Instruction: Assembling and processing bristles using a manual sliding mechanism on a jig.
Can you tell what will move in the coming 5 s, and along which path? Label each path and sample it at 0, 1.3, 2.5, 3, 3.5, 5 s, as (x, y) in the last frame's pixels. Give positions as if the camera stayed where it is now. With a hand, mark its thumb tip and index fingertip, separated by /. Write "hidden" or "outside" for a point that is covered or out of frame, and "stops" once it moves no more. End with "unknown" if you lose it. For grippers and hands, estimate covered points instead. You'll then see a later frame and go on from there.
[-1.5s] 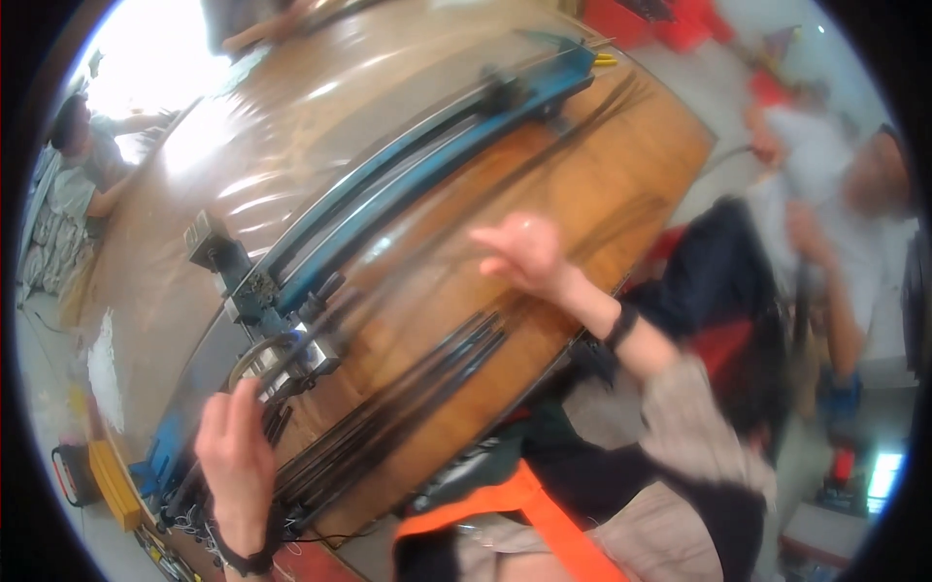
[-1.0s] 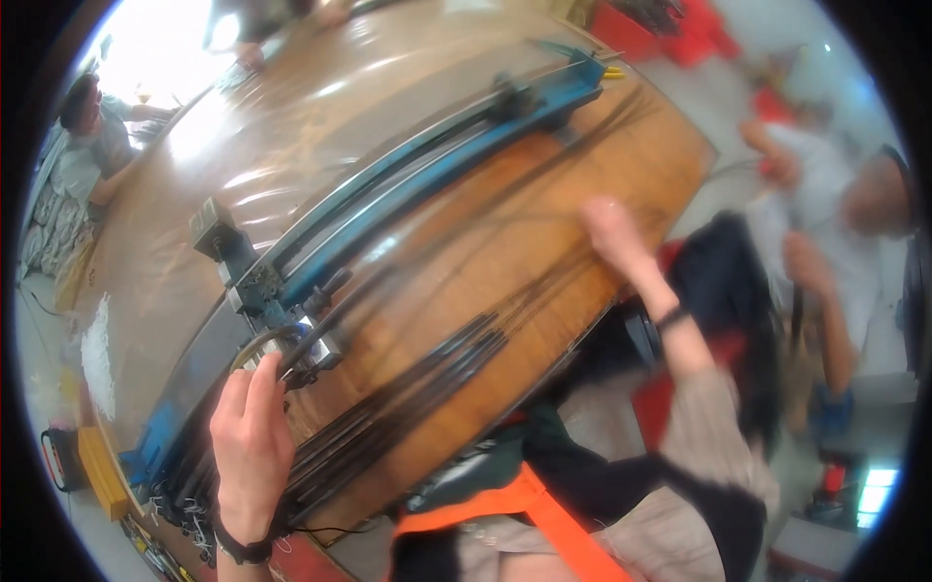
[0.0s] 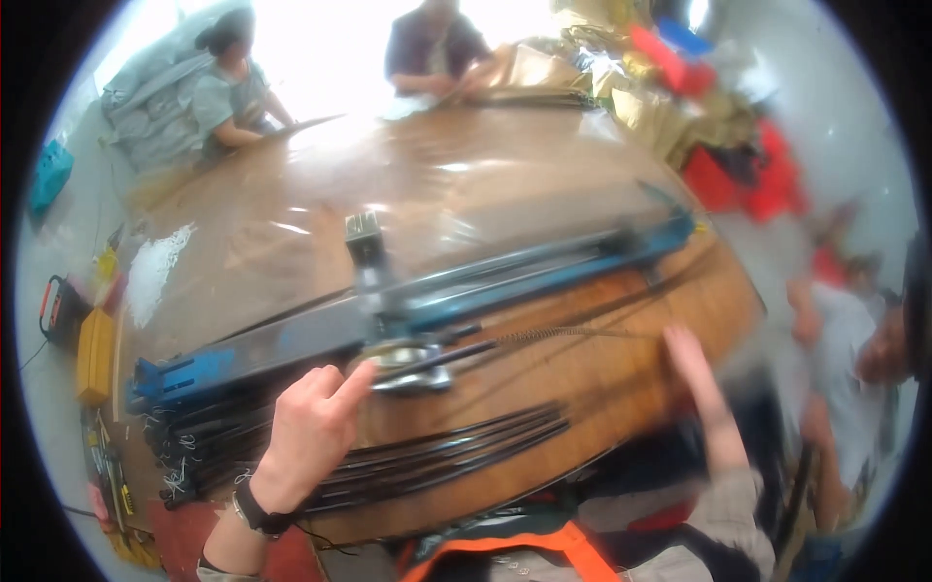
black rod with coil spring: (328, 390) (189, 390) (227, 351) (270, 324) (259, 332) (282, 302)
black rod with coil spring: (422, 482) (422, 482) (422, 482) (422, 482) (422, 482) (407, 498)
left hand: (355, 393)/(370, 366) (196, 392)/(193, 362) (247, 360)/(256, 344) (339, 308)/(333, 305) (338, 302)/(328, 308) (353, 431)/(356, 423)
right hand: (673, 347)/(666, 334) (392, 270)/(393, 276) (586, 238)/(585, 237) (594, 234)/(596, 233) (589, 237)/(590, 233) (543, 452)/(545, 440)

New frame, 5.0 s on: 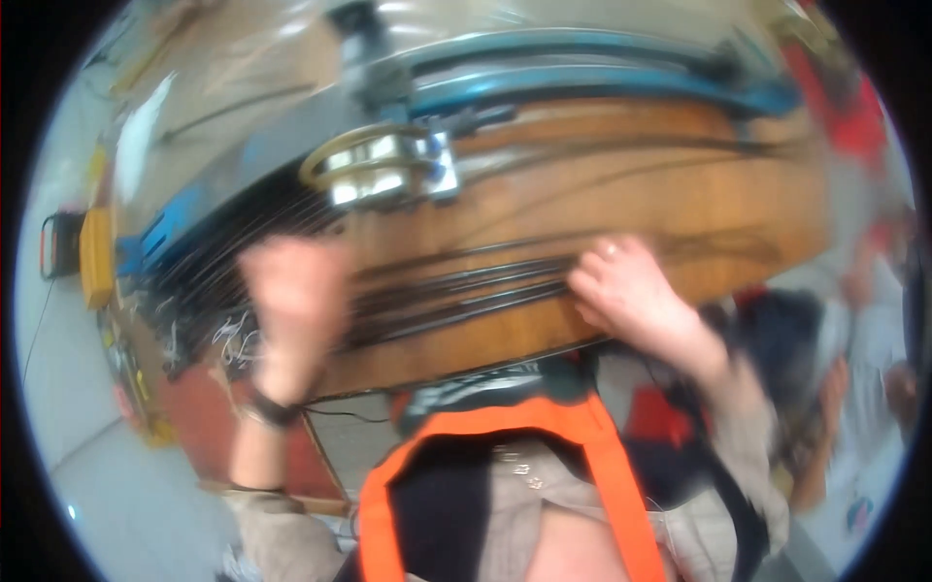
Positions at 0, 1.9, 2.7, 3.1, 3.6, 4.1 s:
black rod with coil spring: (415, 326) (141, 236) (206, 175) (235, 143) (245, 141) (260, 135)
left hand: (333, 258)/(336, 247) (112, 253)/(100, 211) (227, 169)/(231, 145) (335, 88)/(326, 87) (329, 92)/(317, 94) (320, 92)/(312, 100)
right hand: (581, 304)/(587, 290) (342, 45)/(344, 39) (671, 41)/(665, 40) (680, 47)/(684, 45) (679, 47)/(683, 45) (591, 94)/(586, 72)

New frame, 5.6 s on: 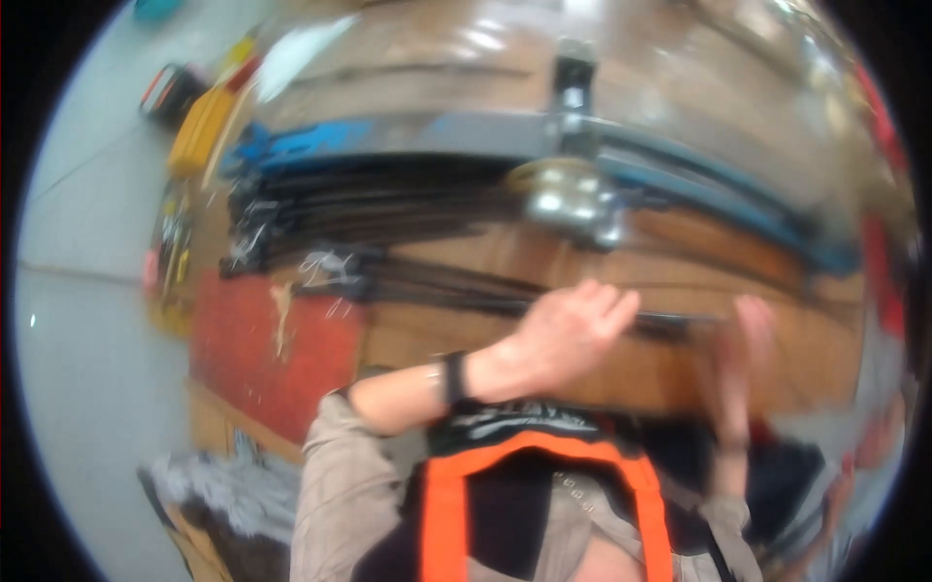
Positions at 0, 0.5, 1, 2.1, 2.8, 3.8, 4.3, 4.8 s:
black rod with coil spring: (532, 308) (316, 51) (311, 139) (422, 120) (434, 121) (412, 84) (402, 88) (402, 88)
left hand: (602, 319)/(627, 294) (336, 49)/(355, 5) (315, 133)/(321, 101) (531, 122)/(518, 125) (519, 120)/(507, 123) (464, 83)/(457, 82) (361, 131)/(360, 113) (509, 340)/(513, 326)
right hand: (727, 316)/(734, 301) (651, 135)/(636, 126) (543, 100)/(539, 97) (771, 199)/(774, 199) (690, 234)/(695, 213) (648, 355)/(653, 339) (642, 357)/(638, 337) (636, 344)/(633, 330)

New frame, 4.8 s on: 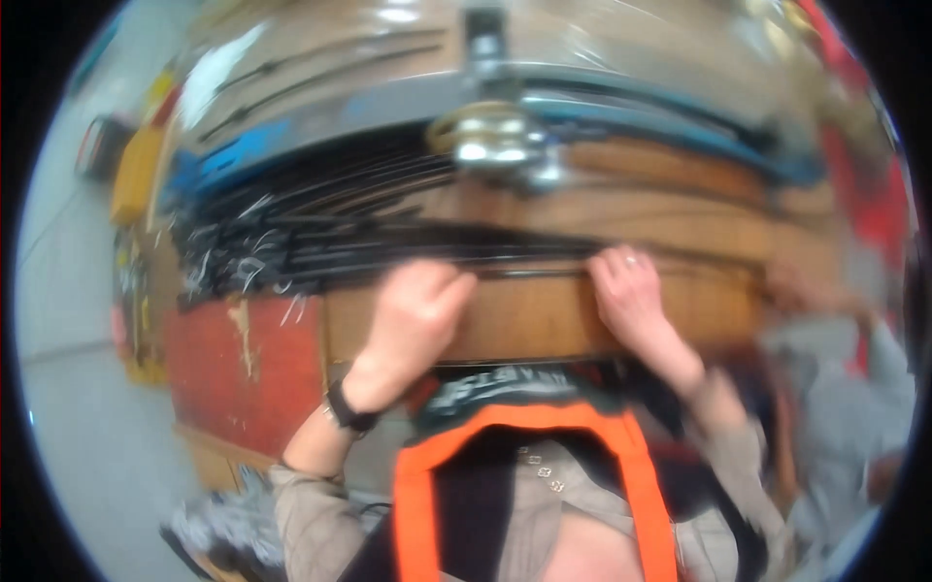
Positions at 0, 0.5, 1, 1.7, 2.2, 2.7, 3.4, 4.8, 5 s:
black rod with coil spring: (451, 275) (484, 285) (296, 118) (253, 166) (245, 163) (341, 99) (337, 118) (315, 79) (315, 79)
left hand: (464, 304)/(465, 288) (508, 293)/(519, 279) (310, 124)/(332, 85) (245, 155)/(247, 127) (241, 147)/(242, 123) (429, 81)/(426, 75) (428, 83)/(416, 89) (493, 235)/(513, 208) (517, 236)/(547, 206)
right hand: (603, 283)/(596, 269) (625, 290)/(636, 274) (699, 218)/(708, 205) (464, 32)/(467, 30) (505, 58)/(509, 62) (730, 119)/(730, 118) (669, 132)/(665, 108) (608, 240)/(604, 232) (652, 241)/(651, 227)

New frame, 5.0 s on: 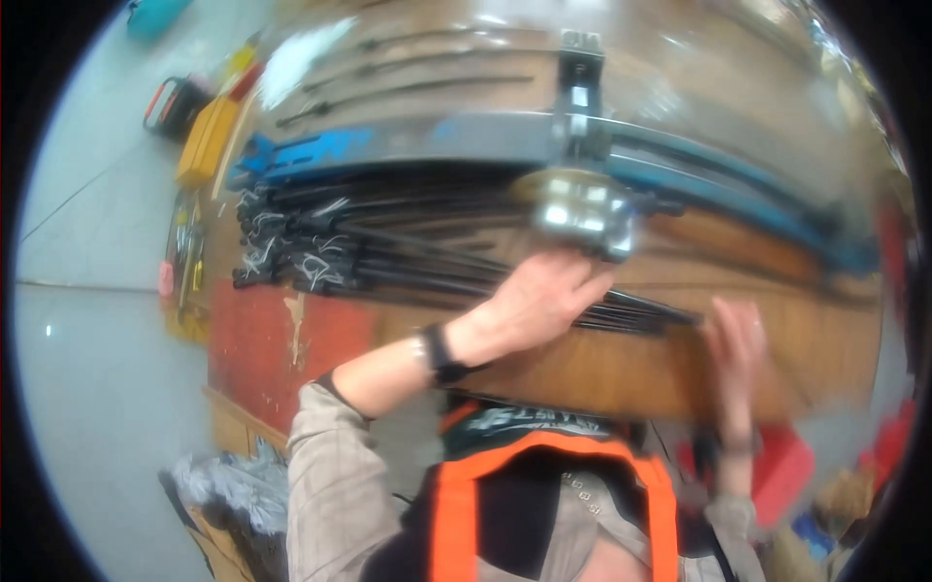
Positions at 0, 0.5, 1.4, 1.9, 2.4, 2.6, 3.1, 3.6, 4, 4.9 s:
black rod with coil spring: (510, 291) (421, 82) (339, 148) (434, 116) (433, 127) (438, 123) (432, 130) (446, 113) hidden hidden
black rod with coil spring: hidden hidden hidden hidden hidden hidden (547, 296) (547, 296) (497, 313) (384, 109)
left hand: (585, 293)/(620, 271) (503, 117)/(556, 84) (326, 146)/(335, 108) (522, 117)/(514, 114) (539, 120)/(519, 125) (541, 123)/(519, 127) (521, 117)/(505, 121) (508, 105)/(507, 104) (496, 251)/(513, 238) (405, 113)/(440, 77)
right hand: (710, 320)/(712, 307) (776, 301)/(786, 290) (541, 100)/(546, 102) (801, 199)/(803, 197) (797, 202)/(800, 199) (797, 207)/(798, 192) (698, 242)/(699, 218) (674, 230)/(677, 211) (648, 355)/(648, 342) (746, 249)/(743, 230)

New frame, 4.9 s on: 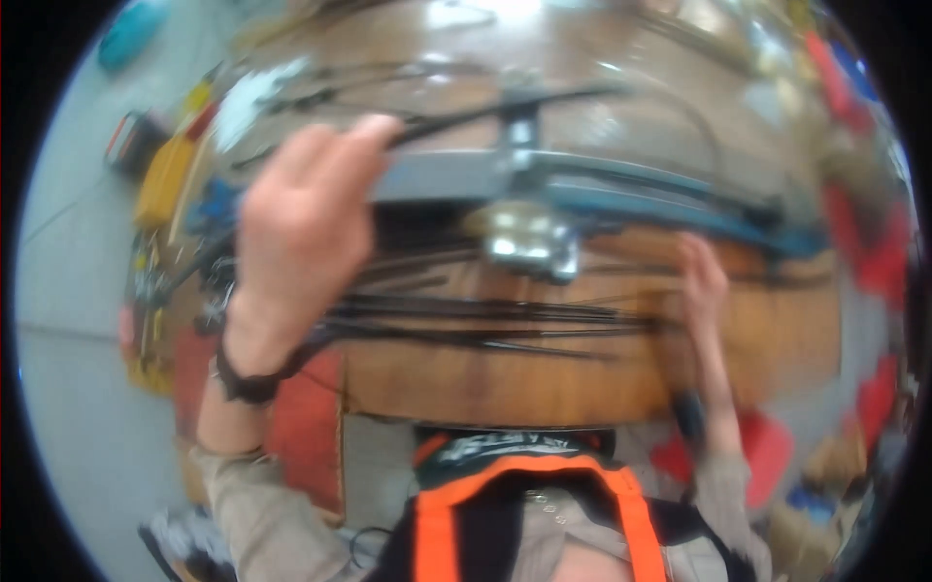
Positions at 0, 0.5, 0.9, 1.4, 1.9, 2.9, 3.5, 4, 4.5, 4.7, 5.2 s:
black rod with coil spring: (342, 157) (278, 192) (279, 181) (362, 148) (365, 156) (416, 151) (377, 113) hidden hidden hidden hidden
black rod with coil spring: (451, 343) (451, 343) (451, 343) (451, 343) (451, 343) (451, 343) (446, 328) (339, 150) (409, 191) (408, 197) (384, 207)
left hand: (359, 159)/(391, 124) (278, 206)/(282, 171) (283, 192)/(285, 162) (453, 151)/(442, 152) (473, 156)/(455, 160) (472, 148)/(460, 153) (516, 342)/(533, 321) (353, 156)/(381, 123) (420, 197)/(454, 171) (423, 204)/(460, 180) (391, 218)/(424, 190)
right hand: (687, 252)/(683, 234) (503, 124)/(506, 117) (509, 134)/(516, 135) (736, 193)/(737, 194) (737, 199)/(737, 198) (614, 238)/(615, 222) (613, 342)/(609, 326) (715, 278)/(713, 262) (746, 344)/(749, 332) (752, 352)/(752, 344) (734, 349)/(733, 345)

